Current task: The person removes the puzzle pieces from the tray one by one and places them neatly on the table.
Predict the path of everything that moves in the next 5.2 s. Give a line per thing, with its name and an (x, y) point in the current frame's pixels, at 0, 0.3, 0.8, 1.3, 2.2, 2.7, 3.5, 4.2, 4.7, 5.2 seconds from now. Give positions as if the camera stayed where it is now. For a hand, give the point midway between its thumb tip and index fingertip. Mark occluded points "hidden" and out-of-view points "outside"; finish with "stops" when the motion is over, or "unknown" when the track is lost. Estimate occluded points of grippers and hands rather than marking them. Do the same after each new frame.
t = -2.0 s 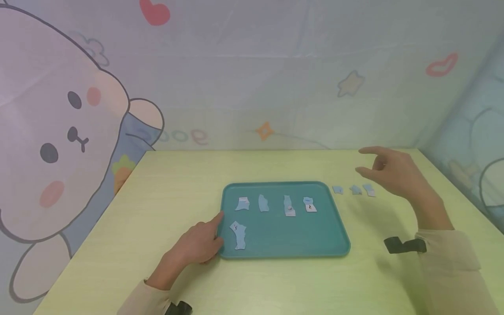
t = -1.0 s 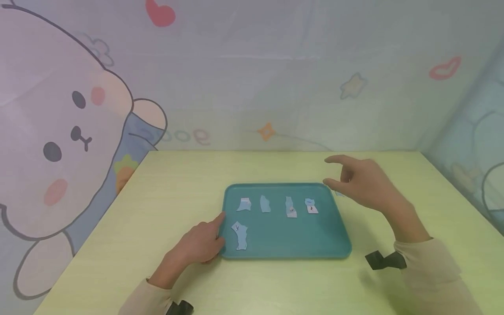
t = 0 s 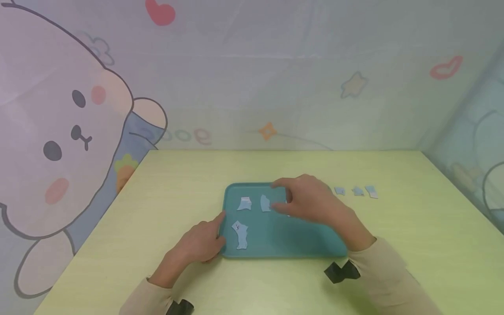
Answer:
long light blue puzzle piece: (241, 234) (241, 234) (241, 234) (241, 234) (240, 234) (240, 230) (263, 203) (286, 185) (296, 179) (318, 175)
right hand: (270, 196) (258, 205) (247, 219) (244, 231) (244, 232) (245, 228) (264, 203) (287, 187) (297, 182) (318, 177)

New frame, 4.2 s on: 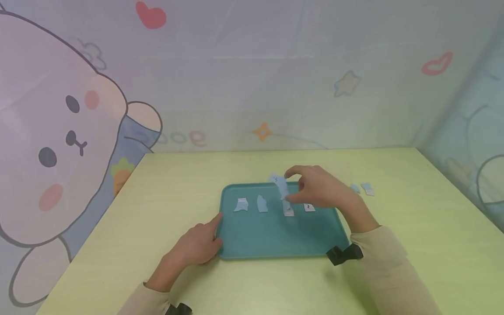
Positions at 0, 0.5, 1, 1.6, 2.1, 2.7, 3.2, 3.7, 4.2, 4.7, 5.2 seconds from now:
long light blue puzzle piece: (281, 186) (292, 181) (314, 175) (336, 170) (350, 165) (362, 166) (375, 170) (381, 176) stops
right hand: (283, 188) (293, 183) (313, 178) (334, 173) (345, 167) (357, 167) (367, 171) (374, 176) (376, 178) stops

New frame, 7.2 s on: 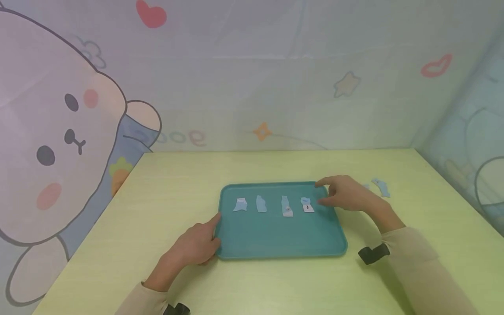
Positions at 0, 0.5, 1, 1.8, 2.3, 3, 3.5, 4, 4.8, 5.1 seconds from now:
short blue and white puzzle piece with red mark: (307, 205) (307, 205) (306, 205) (307, 203) (310, 198) (316, 194) (326, 193) (337, 193) (341, 203) (342, 205)
right hand: (312, 192) (305, 201) (303, 203) (304, 202) (307, 197) (313, 194) (322, 193) (331, 192) (336, 201) (336, 203)

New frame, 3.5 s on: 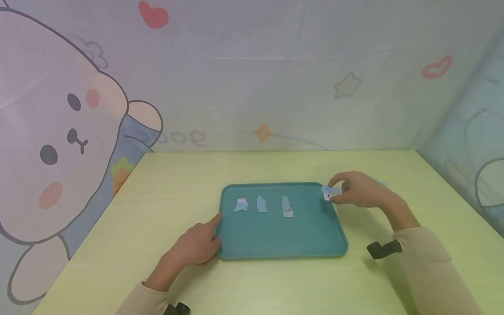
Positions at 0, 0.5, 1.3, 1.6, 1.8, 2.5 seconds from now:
short blue and white puzzle piece with red mark: (327, 193) (337, 193) (342, 203) (342, 205) stops
right hand: (323, 193) (332, 192) (336, 201) stops

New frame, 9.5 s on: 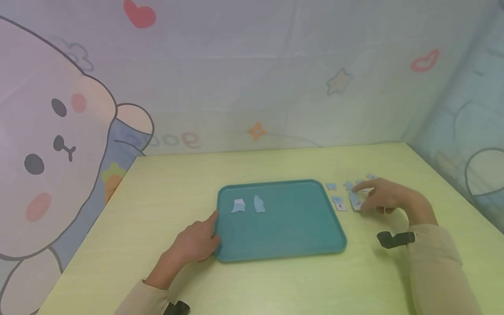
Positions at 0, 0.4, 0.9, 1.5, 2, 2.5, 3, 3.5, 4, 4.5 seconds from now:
right hand: (347, 198) (348, 199) (348, 189) (327, 180) (313, 183) (302, 182) (286, 183) (276, 189) (268, 197) (264, 201)

